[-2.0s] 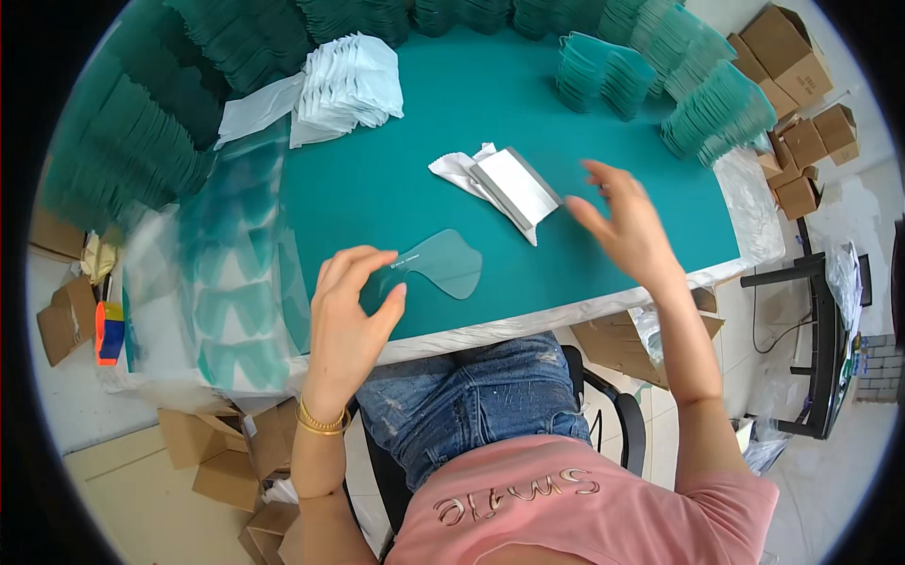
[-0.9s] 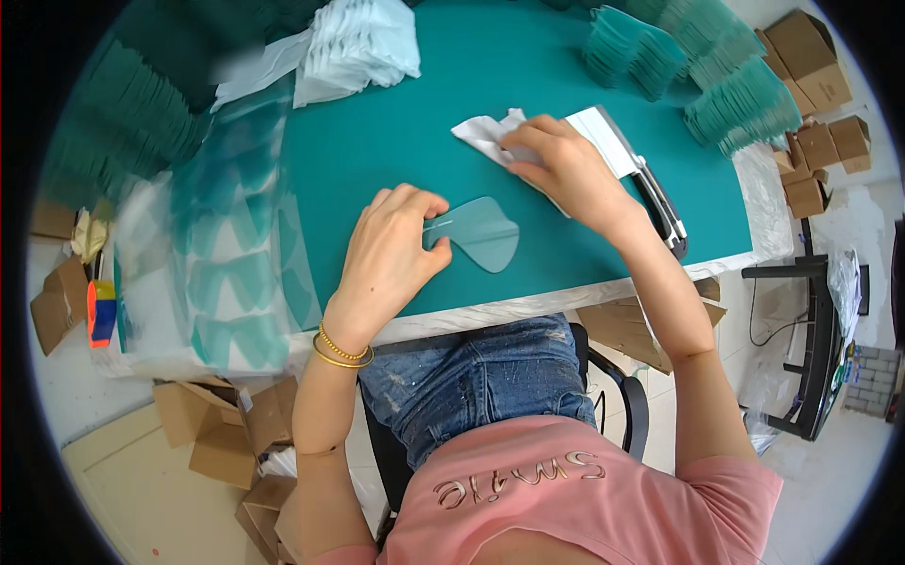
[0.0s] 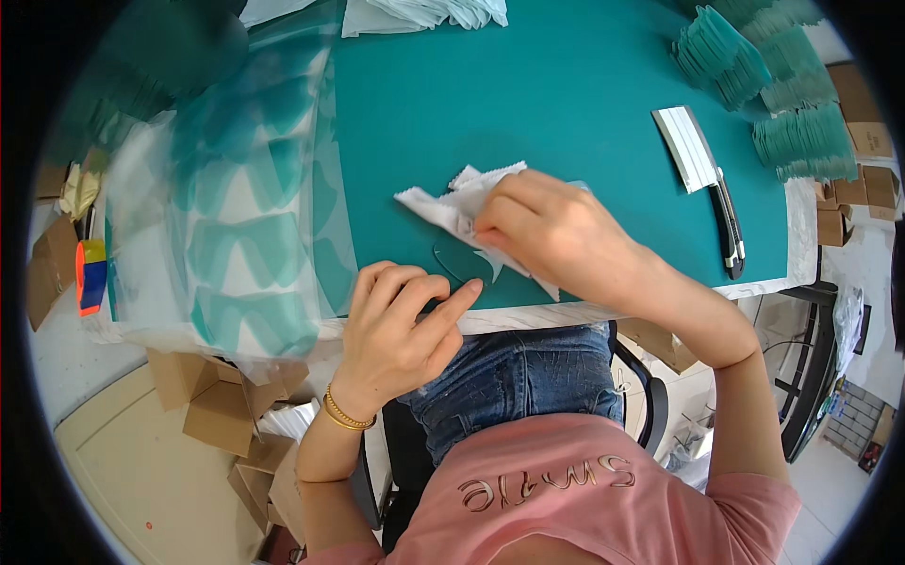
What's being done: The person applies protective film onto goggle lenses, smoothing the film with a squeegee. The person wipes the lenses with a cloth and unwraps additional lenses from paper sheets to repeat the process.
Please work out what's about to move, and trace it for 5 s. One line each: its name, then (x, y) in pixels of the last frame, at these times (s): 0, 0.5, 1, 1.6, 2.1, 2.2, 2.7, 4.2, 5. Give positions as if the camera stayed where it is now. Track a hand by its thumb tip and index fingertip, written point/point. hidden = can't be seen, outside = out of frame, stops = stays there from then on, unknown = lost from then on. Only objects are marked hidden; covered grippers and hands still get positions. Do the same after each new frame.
white cleaning cloth: (470, 209) (450, 225) (456, 190) (552, 195) (597, 138) (605, 127) stops
translucent protective film piece: hidden hidden hidden hidden hidden hidden hidden outside (592, 425)
clear backing sheet with film cutouts: (252, 198) (252, 198) (252, 198) (252, 198) (252, 198) (252, 198) (248, 213) (269, 220) (248, 185)
left hand: (442, 318)/(471, 292) (444, 321)/(474, 291) (438, 322)/(477, 287) (426, 317)/(474, 287) (450, 317)/(477, 293) (474, 345)/(497, 324) (162, 363)/(163, 330) (207, 231)/(169, 193) (500, 430)/(518, 415)
right hand: (491, 248)/(495, 234) (488, 265)/(487, 251) (497, 232)/(499, 215) (573, 236)/(587, 225) (502, 120)/(489, 88) (372, 210)/(346, 171) (294, 294)/(256, 262) outside (654, 367)/(656, 331)

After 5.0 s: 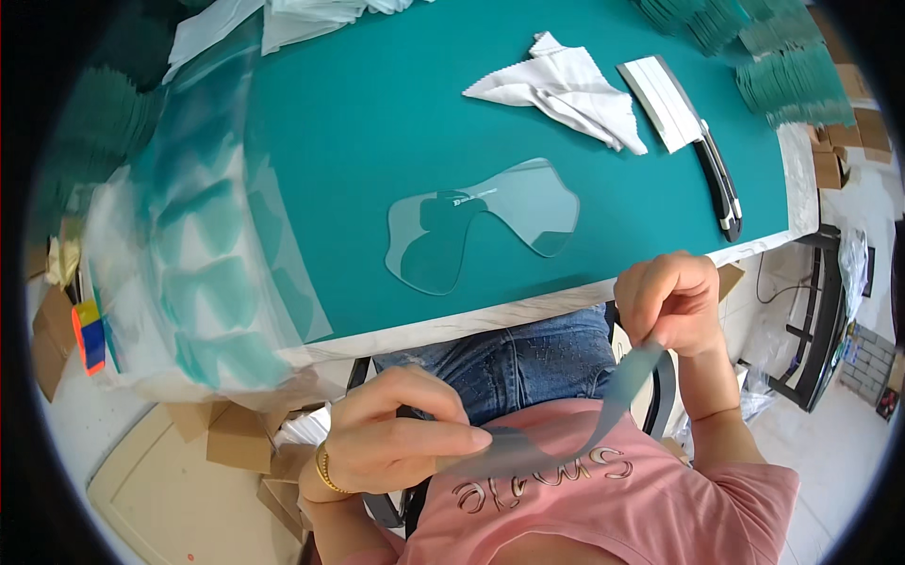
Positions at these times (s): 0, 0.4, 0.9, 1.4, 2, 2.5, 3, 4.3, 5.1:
gray and white squeegee: (660, 103) (660, 103) (660, 103) (660, 103) (660, 103) (660, 103) (660, 103) (661, 102) (589, 156)
translucent protective film piece: (573, 435) (492, 234) (499, 304) (454, 297) (487, 207) (488, 199) (481, 203) (489, 201) (488, 200)
left hand: (478, 443)/(487, 433) (409, 276)/(386, 239) (411, 351)/(388, 346) (400, 394)/(366, 399) (408, 242)/(377, 209) (398, 238)/(366, 204) (398, 235)/(366, 198) (398, 234)/(375, 196) (400, 230)/(378, 194)
right hand: (642, 365)/(644, 322) (597, 233)/(600, 243) (601, 276)/(609, 271) (538, 276)/(545, 262) (588, 207)/(591, 221) unknown

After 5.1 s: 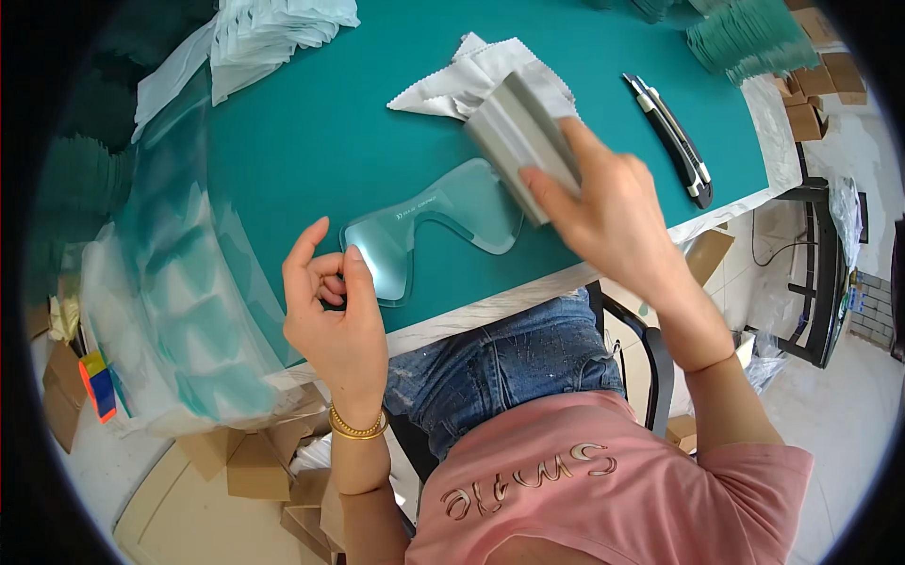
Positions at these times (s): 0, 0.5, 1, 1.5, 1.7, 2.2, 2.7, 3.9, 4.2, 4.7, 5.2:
clear goggle lens: (424, 215) (424, 215) (424, 215) (424, 215) (424, 215) (424, 215) (424, 215) (424, 215) (424, 215) (410, 215) outside
gray and white squeegee: (526, 147) (548, 103) (544, 136) (487, 161) (467, 165) (410, 170) (383, 185) (369, 255) (601, 153) (613, 165) (613, 165)
translucent protective film piece: (424, 212) (421, 213) (421, 214) (430, 217) (423, 214) (389, 241) (378, 255) (446, 199) (446, 199) (410, 216) outside
left hand: (351, 254)/(326, 224) (347, 254)/(324, 224) (346, 252)/(324, 223) (369, 222)/(319, 178) (359, 229)/(308, 189) (338, 272)/(304, 236) (336, 275)/(306, 242) (304, 291)/(265, 264) (305, 292)/(276, 263) (299, 291)/(275, 267) (294, 291)/(277, 268)
right hand: (530, 169)/(551, 134) (558, 104)/(559, 103) (558, 149)/(565, 153) (503, 179)/(516, 152) (486, 180)/(498, 158) (431, 178)/(453, 173) (405, 194)/(433, 182) (400, 261)/(408, 228) (631, 157)/(654, 166) (437, 218)/(411, 175) outside

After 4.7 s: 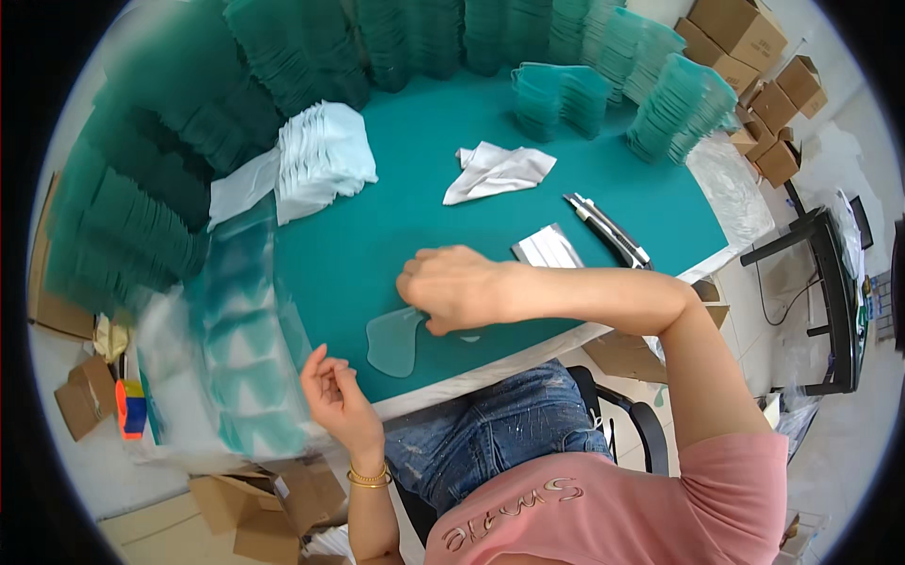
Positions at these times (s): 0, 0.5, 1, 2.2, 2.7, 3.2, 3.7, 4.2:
clear goggle lens: (417, 318) (535, 61) (560, 72) stops
white cleaning cloth: (496, 171) (496, 171) (496, 171) (496, 171) (496, 171) (496, 171) (474, 173) (417, 248)
translucent protective film piece: (417, 318) (534, 62) (560, 72) stops
clear goggle lens: hidden hidden hidden hidden hidden (319, 118) (405, 301) (401, 317)
white paper wrapping sheet: (334, 141) (334, 141) (334, 141) (327, 138) (381, 130) (386, 136) (385, 152) (385, 152)
left hand: (338, 364)/(322, 345) (334, 364)/(324, 346) (284, 290)/(280, 274) (285, 142)/(289, 135) (353, 138)/(361, 144) (317, 127)/(324, 114) (384, 311)/(373, 299) (379, 378)/(375, 364)
right hand: (436, 320)/(418, 291) (553, 68)/(542, 48) (551, 55)/(542, 45) (352, 162)/(360, 161) (414, 151)/(422, 153) (426, 147)/(427, 143) (500, 177)/(476, 167) (442, 244)/(431, 229)

